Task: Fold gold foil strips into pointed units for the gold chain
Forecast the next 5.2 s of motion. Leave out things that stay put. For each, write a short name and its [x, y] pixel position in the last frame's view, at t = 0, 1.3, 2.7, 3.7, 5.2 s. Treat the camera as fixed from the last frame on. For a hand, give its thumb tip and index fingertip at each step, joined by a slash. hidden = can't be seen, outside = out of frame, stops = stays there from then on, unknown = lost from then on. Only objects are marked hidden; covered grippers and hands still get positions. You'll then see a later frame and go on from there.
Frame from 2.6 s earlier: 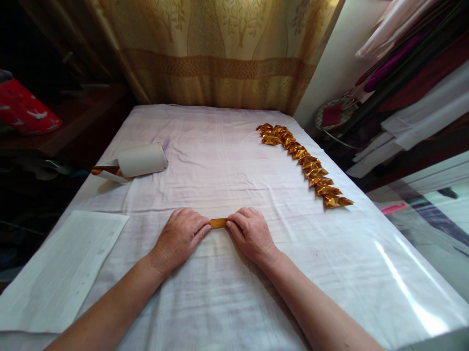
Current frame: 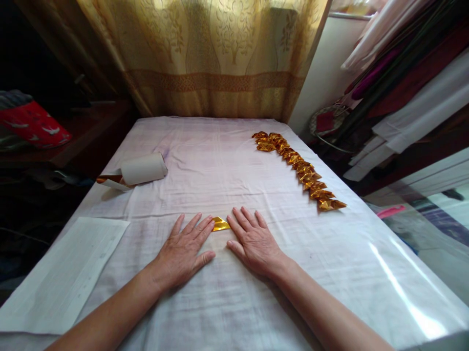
left hand: [212, 252]/[216, 224] [207, 237]/[215, 223] [210, 238]/[218, 231] [214, 256]/[221, 245] [210, 241]/[211, 236]
right hand: [227, 241]/[226, 217] [238, 234]/[234, 217] [225, 241]/[223, 245] [223, 235]/[223, 237] [241, 226]/[230, 216]

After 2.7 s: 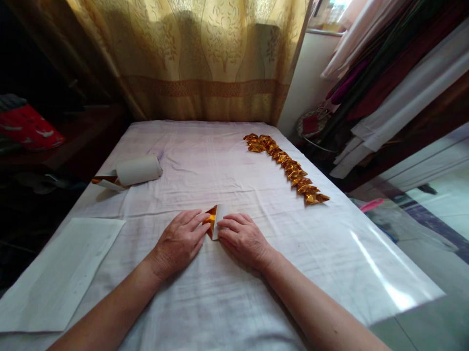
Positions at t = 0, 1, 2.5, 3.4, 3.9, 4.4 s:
left hand: [205, 233]/[213, 226] [210, 249]/[216, 239] [205, 235]/[206, 232] [205, 226]/[206, 226] [209, 231]/[215, 229] [209, 234]/[221, 226]
right hand: [220, 235]/[218, 239] [218, 230]/[218, 232] [235, 221]/[224, 212] [224, 228]/[220, 228] [224, 223]/[220, 223] [223, 223]/[221, 223]

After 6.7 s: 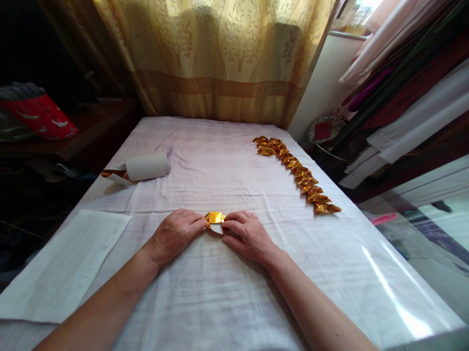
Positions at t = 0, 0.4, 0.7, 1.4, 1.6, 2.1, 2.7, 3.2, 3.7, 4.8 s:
left hand: [205, 227]/[208, 225] [206, 227]/[206, 226] [206, 222]/[204, 225] [206, 222]/[214, 216] [207, 221]/[214, 214] [202, 224]/[211, 216] [216, 236]/[219, 216] [207, 234]/[210, 219] [208, 222]/[210, 220] [202, 218]/[206, 213]
right hand: [223, 236]/[220, 227] [227, 225]/[224, 226] [228, 219]/[226, 219] [231, 215]/[228, 215] [219, 225]/[216, 211] [224, 233]/[222, 212] [222, 232]/[221, 212] [222, 233]/[223, 212] [224, 222]/[218, 214] [227, 215]/[219, 215]

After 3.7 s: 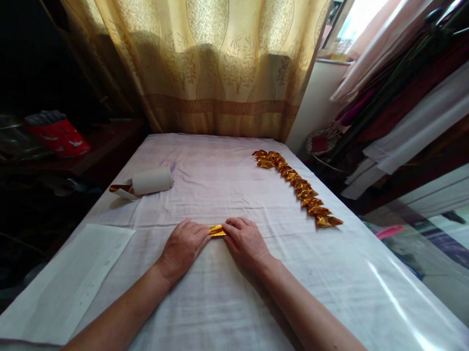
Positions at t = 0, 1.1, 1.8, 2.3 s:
left hand: [209, 236]/[211, 234] [203, 232]/[208, 227] [204, 229]/[203, 232] [203, 228]/[202, 233]
right hand: [225, 236]/[219, 227] [228, 229]/[221, 229] stops

